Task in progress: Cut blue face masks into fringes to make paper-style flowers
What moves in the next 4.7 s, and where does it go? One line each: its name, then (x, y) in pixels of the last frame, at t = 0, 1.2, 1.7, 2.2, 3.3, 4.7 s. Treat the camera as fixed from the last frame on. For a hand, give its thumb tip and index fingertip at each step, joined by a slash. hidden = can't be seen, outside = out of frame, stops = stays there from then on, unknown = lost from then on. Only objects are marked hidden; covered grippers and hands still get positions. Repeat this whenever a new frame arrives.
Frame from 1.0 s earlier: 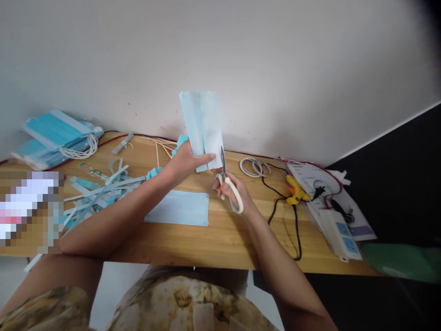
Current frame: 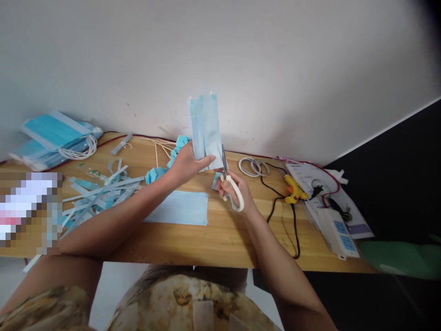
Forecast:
light blue face mask: (205, 131) (201, 133) (203, 133) (206, 138) (208, 142) (204, 144)
right hand: (218, 179)/(214, 176) (217, 180)/(212, 175) (216, 182)/(214, 173) (215, 181)/(228, 156) (217, 179)/(229, 155) (217, 182)/(220, 157)

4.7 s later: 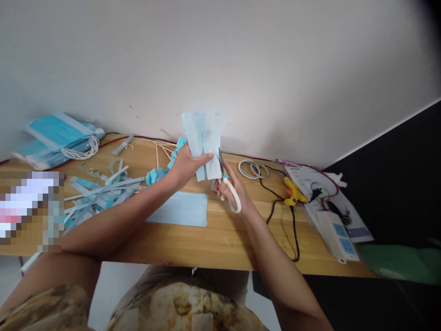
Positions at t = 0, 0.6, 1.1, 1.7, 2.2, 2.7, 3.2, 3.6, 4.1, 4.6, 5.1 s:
light blue face mask: (204, 145) (209, 150) (208, 151) (211, 153) (210, 155) (207, 155) (207, 154) (207, 155) (207, 158) (209, 162) (210, 162)
left hand: (216, 153)/(208, 144) (219, 159)/(211, 149) (217, 160)/(210, 149) (218, 162)/(211, 149) (220, 163)/(212, 152) (215, 154)/(206, 144) (214, 153)/(204, 142) (214, 152)/(205, 141) (217, 155)/(205, 143) (219, 159)/(209, 148) (218, 158)/(208, 147)

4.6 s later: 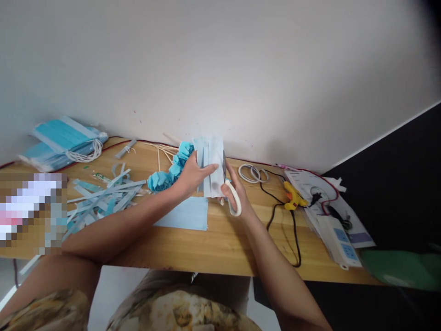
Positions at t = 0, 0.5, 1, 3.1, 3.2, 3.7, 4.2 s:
light blue face mask: (211, 165) (212, 166) (210, 165) (209, 171) (211, 173) (212, 176) (212, 177)
left hand: (220, 163)/(211, 153) (219, 162)/(210, 151) (219, 159)/(212, 151) (215, 159)/(208, 137) (217, 162)/(211, 139) stops

